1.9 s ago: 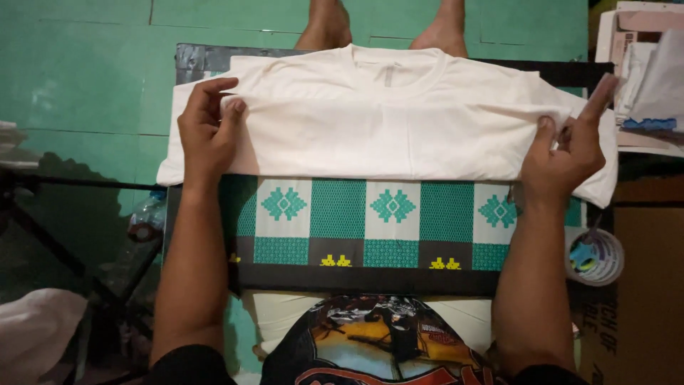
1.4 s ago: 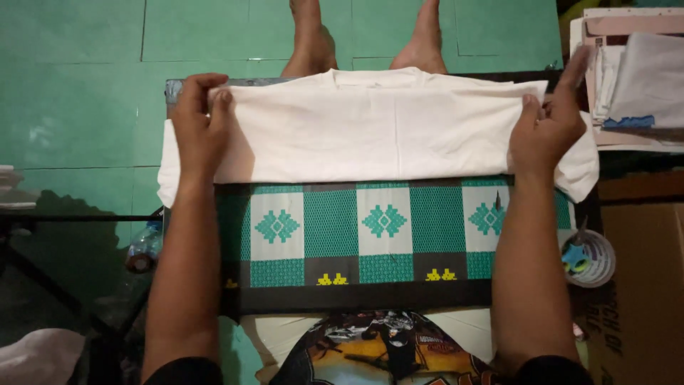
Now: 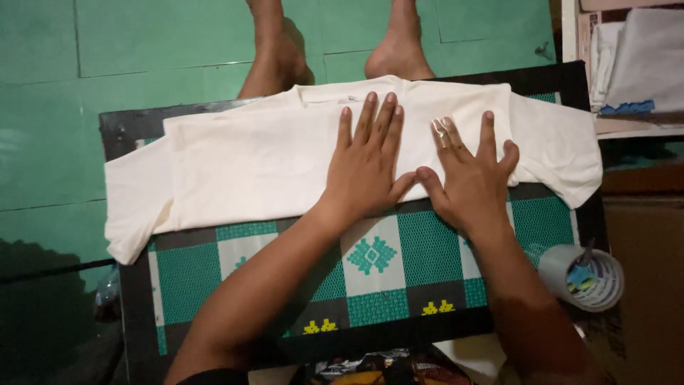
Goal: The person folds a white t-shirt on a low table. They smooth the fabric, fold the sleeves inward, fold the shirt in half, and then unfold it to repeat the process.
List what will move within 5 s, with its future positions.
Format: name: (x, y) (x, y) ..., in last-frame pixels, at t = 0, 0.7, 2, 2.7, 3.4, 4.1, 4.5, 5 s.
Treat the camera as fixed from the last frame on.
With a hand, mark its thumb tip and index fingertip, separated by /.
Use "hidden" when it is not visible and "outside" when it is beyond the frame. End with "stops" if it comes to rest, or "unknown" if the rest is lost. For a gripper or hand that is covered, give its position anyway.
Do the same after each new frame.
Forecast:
left hand: (420, 174)/(400, 110) (427, 177)/(398, 108) (424, 183)/(413, 116) (423, 185)/(409, 115) (416, 184)/(406, 119) (415, 182)/(405, 119) (423, 194)/(407, 120) (423, 194)/(405, 121)
right hand: (417, 167)/(434, 124) (522, 108)/(528, 117) (567, 131)/(569, 86) (501, 186)/(511, 136) (422, 219)/(435, 172) (414, 222)/(435, 170) (529, 200)/(513, 156) (553, 201)/(554, 154)

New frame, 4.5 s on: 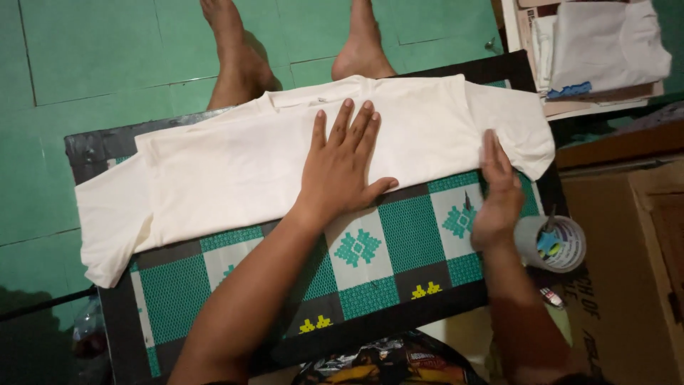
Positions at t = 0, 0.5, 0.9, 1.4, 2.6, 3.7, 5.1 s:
left hand: (400, 183)/(377, 116) (401, 183)/(375, 117) (310, 173)/(292, 128) (259, 194)/(207, 137) (234, 188)/(173, 140) (173, 179)/(152, 139) (177, 240)/(151, 176)
right hand: (495, 176)/(477, 139) (516, 174)/(512, 133) (384, 190)/(391, 133) (294, 196)/(301, 142) (344, 110)/(340, 82) (238, 203)/(222, 161) (191, 254)/(178, 215)

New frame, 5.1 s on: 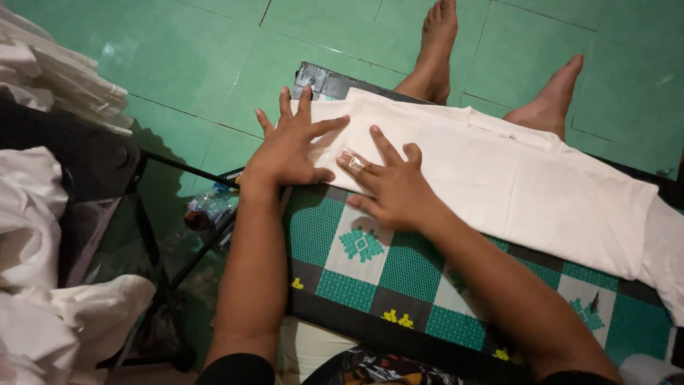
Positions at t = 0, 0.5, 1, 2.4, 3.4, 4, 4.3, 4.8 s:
left hand: (334, 183)/(346, 125) (330, 185)/(341, 118) (326, 181)/(345, 123) (346, 131)/(352, 114) (351, 141)/(355, 100) (366, 144)/(356, 102) (381, 146)/(383, 105) (407, 166)/(412, 126)
right hand: (346, 201)/(342, 165) (353, 145)/(356, 105) (411, 90)/(405, 73) (378, 180)/(379, 133) (381, 154)/(392, 116) (368, 234)/(372, 181) (405, 208)/(389, 178) (411, 219)/(422, 170)

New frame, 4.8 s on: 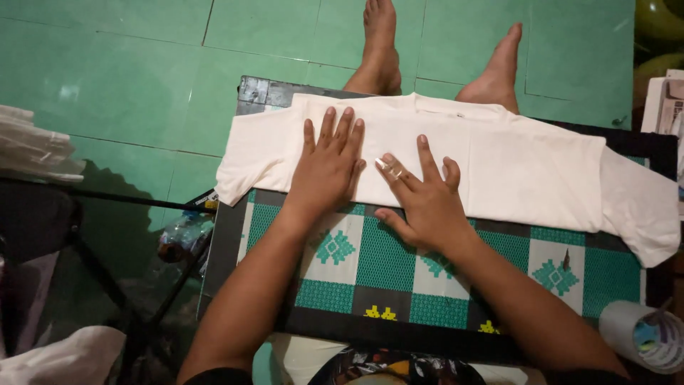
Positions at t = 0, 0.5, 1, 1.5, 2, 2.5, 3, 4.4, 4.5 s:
white t-shirt with blue print: (447, 160) (447, 160) (447, 160) (447, 160) (447, 160) (447, 160) (449, 161) (442, 217) (440, 216)
left hand: (364, 161)/(361, 121) (375, 164)/(362, 118) (376, 166)/(361, 117) (375, 165)/(361, 118) (376, 166)/(360, 123) (358, 125)/(371, 106) (355, 117)/(357, 110) (338, 302)/(312, 295) (332, 295)/(305, 296)
right hand: (374, 213)/(377, 163) (412, 177)/(421, 135) (478, 191)/(478, 125) (428, 234)/(426, 187) (508, 199)/(504, 178) (532, 152)/(539, 102) (550, 145)/(538, 99) (544, 339)/(508, 302) (545, 345)/(511, 302)

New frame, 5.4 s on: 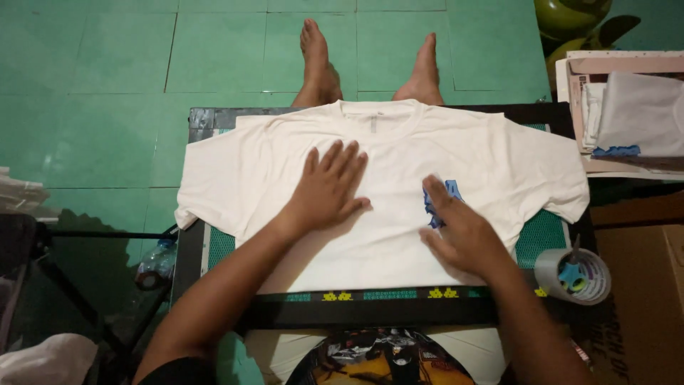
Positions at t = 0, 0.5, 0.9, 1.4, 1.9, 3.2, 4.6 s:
left hand: (370, 202)/(366, 156) (326, 130)/(328, 106) (308, 110)/(323, 111) (320, 117)/(308, 28) (314, 138)/(322, 132) (303, 158)/(303, 152) (291, 238)/(292, 235)
right hand: (422, 232)/(429, 180) (434, 125)/(424, 101) (450, 118)/(438, 115) (450, 118)/(435, 62) (451, 126)/(431, 76) (475, 149)/(462, 103) (480, 237)/(464, 205)

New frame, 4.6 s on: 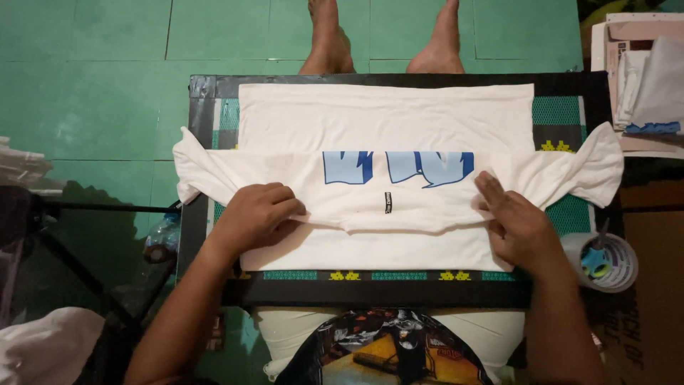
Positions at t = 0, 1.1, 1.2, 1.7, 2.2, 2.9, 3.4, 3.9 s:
white t-shirt with blue print: (387, 182) (389, 179) (389, 179) (385, 183) (391, 191) (395, 209) stops
left hand: (297, 215)/(298, 212) (309, 123)/(317, 103) (331, 92)/(323, 23) (331, 101)/(333, 93) (314, 122)/(322, 109) (264, 181)/(262, 177) (248, 201)/(249, 196) (218, 205)/(231, 204)
right hand: (499, 217)/(484, 183) (503, 112)/(535, 42) (513, 100)/(553, 32) (530, 102)/(570, 48) (558, 135)/(623, 73) (568, 192)/(602, 131) (549, 189)/(573, 140) (561, 198)/(577, 140)

